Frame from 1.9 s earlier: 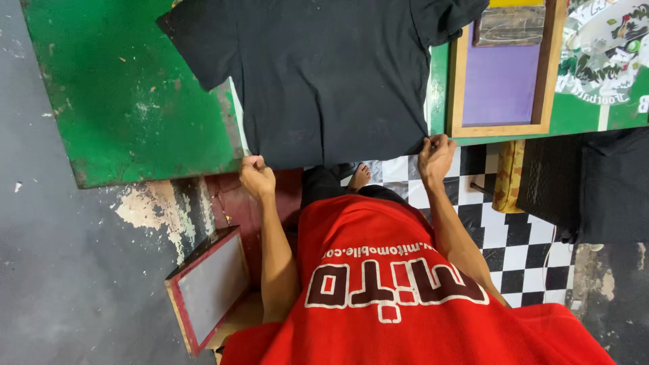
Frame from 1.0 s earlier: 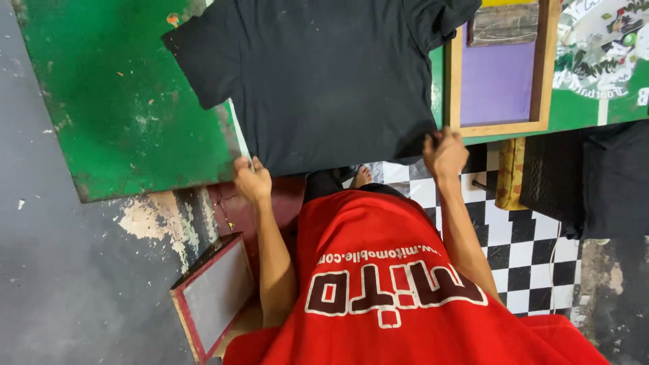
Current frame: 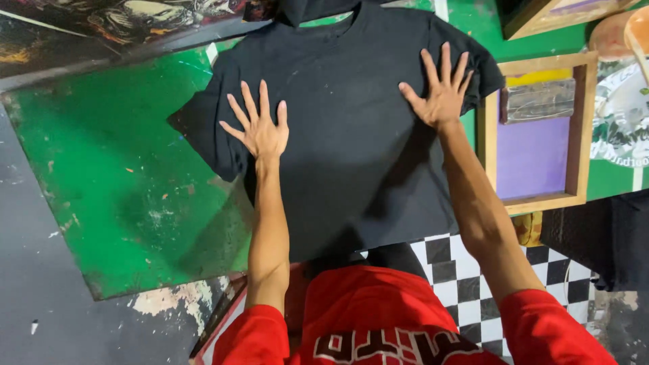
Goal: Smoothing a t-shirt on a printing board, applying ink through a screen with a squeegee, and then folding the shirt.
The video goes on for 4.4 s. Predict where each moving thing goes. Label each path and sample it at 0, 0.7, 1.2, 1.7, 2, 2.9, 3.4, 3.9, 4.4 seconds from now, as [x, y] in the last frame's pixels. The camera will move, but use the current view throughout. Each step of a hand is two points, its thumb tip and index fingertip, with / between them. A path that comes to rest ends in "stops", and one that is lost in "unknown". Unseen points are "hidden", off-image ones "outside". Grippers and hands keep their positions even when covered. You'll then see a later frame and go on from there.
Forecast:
black t-shirt: [350, 137] [363, 128] [356, 140] [350, 146] [348, 126] [341, 144] [356, 146] [346, 139] [354, 142]
left hand: [282, 104]/[261, 82] [283, 137]/[260, 124] [289, 130]/[282, 133] [285, 193]/[272, 186] [284, 210]/[277, 211] [275, 204]/[265, 198] [298, 96]/[286, 74] [304, 152]/[288, 132] [296, 221]/[293, 223]
right hand: [400, 86]/[424, 50] [272, 31]/[266, 17] [260, 43]/[272, 46] [319, 117]/[322, 105] [251, 78]/[273, 62] [332, 99]/[341, 94] [383, 91]/[399, 62] [375, 147]/[386, 118] [386, 210]/[404, 187]

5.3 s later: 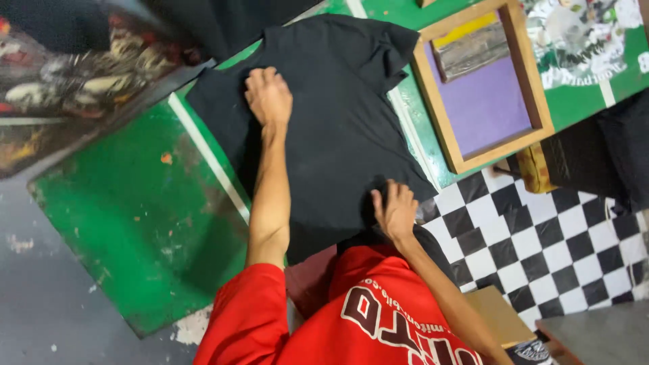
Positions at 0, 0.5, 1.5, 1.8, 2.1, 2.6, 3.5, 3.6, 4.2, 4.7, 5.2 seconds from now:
black t-shirt: [319, 132] [312, 121] [305, 120] [309, 120] [315, 119] [313, 125] [296, 110] [296, 109] [286, 125] [265, 124] [260, 123]
left hand: [279, 76]/[275, 72] [326, 32]/[325, 34] [319, 26]/[307, 7] [315, 19]/[304, 19] [305, 18]/[285, 17] [300, 38]/[298, 19] unknown
right hand: [373, 193]/[388, 180] [399, 181]/[400, 181] [392, 198]/[401, 193] [395, 202]/[400, 202] [410, 206]/[421, 214] [407, 192]/[417, 185] [406, 189]/[410, 183] [397, 173]/[402, 169] [325, 51]/[337, 53] [262, 73]/[269, 51] [289, 118]/[291, 89]

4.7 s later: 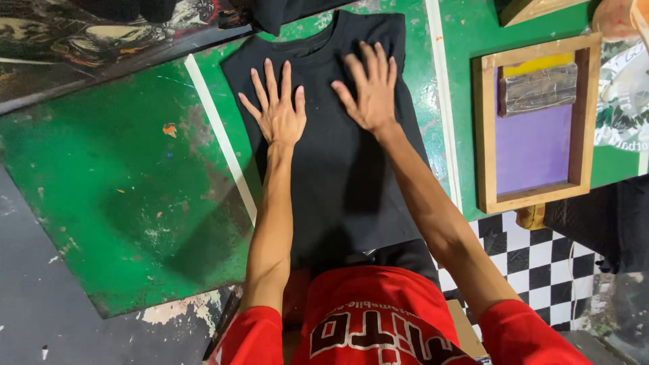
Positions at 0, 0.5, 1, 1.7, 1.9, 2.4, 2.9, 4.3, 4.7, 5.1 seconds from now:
wooden printing screen with purple mesh: [536, 124] [536, 124] [536, 124] [536, 124] [536, 124] [536, 124] [536, 124] [536, 124] [536, 124] [549, 136]
left hand: [301, 88]/[286, 62] [318, 148]/[302, 123] [329, 208]/[313, 189] [339, 223]/[315, 199] [343, 225]/[316, 199] [345, 193]/[320, 167] [342, 180]/[316, 156] [497, 151]/[481, 138] [491, 144]/[473, 136] [500, 160]/[479, 152]
right hand: [339, 78]/[352, 53] [357, 134]/[366, 102] [358, 211]/[370, 177] [361, 228]/[373, 182] [363, 229]/[380, 181] [352, 201]/[373, 158] [349, 191]/[366, 147] [589, 155]/[602, 132] [586, 154]/[603, 122] [605, 167]/[620, 133]

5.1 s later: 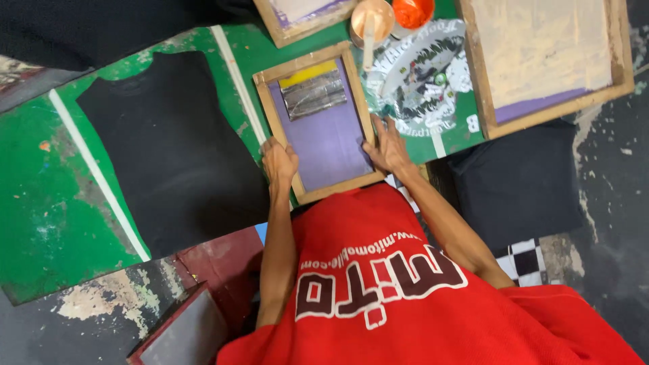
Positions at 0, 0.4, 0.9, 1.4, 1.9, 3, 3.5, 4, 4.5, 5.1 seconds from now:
wooden printing screen with purple mesh: [319, 123] [246, 142] [166, 150] [166, 151] [165, 152] [150, 149] [146, 151] [150, 145] [150, 150] [162, 150]
squeegee with yellow blade: [312, 90] [312, 90] [312, 90] [312, 90] [312, 90] [171, 125] [164, 129] [167, 132] [179, 205] [176, 205]
left hand: [288, 146]/[275, 142] [211, 165]/[200, 160] [135, 171]/[127, 166] [135, 173]/[129, 169] [133, 174]/[127, 170] [147, 147]/[136, 112] [144, 139]/[135, 110] [152, 151]/[148, 123] [168, 226]/[165, 192] [137, 178]/[122, 173]
right hand: [364, 144]/[371, 115] [286, 165]/[293, 136] [191, 174]/[198, 147] [191, 173]/[198, 148] [191, 173]/[198, 148] [179, 155]/[177, 139] [176, 158]/[174, 141] [177, 154]/[174, 137] [178, 159]/[175, 141] [184, 160]/[196, 145]

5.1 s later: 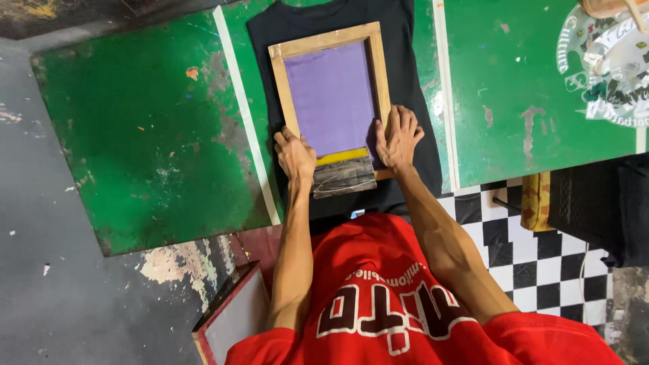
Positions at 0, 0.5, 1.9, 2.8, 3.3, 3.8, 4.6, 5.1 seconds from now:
squeegee with yellow blade: [343, 173] [343, 173] [333, 76] [334, 88] [330, 76] [353, 179] [332, 76] [350, 172]
left hand: [300, 137]/[284, 128] [301, 137]/[284, 128] [330, 84]/[341, 54] [329, 98]/[340, 71] [325, 96]/[336, 58] [348, 187]/[357, 160] [327, 97]/[338, 60] [343, 183]/[355, 154]
right hand: [376, 122]/[390, 106] [378, 121]/[391, 106] [386, 119]/[389, 96] [387, 116]/[392, 95] [386, 115]/[389, 94] [390, 115]/[393, 92] stops

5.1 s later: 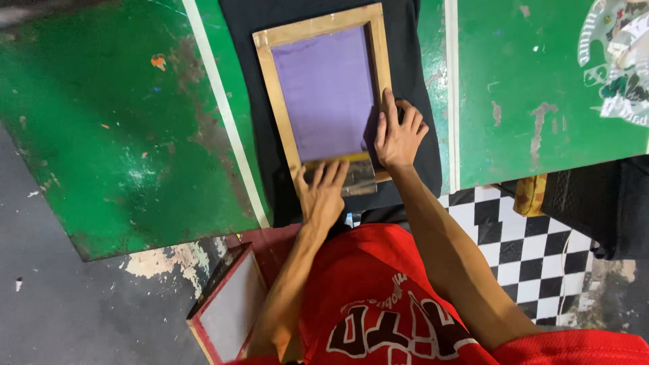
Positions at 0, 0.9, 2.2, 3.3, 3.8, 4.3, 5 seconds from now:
wooden printing screen with purple mesh: [327, 99] [325, 101] [326, 100] [318, 102] [333, 134] [336, 152] [336, 135]
squeegee with yellow blade: [339, 175] [329, 128] [340, 178] [326, 69] stops
left hand: [332, 189]/[345, 159] [324, 138]/[336, 109] [335, 192]/[344, 162] [320, 192]/[318, 175] [325, 216]/[322, 198] [324, 227]/[322, 209] [329, 211]/[328, 195]
right hand: [383, 115]/[388, 91] [381, 118]/[387, 93] [382, 117]/[388, 93] [370, 188]/[371, 166] [382, 206]/[382, 186] [381, 219]/[384, 199] [381, 209]/[383, 189]

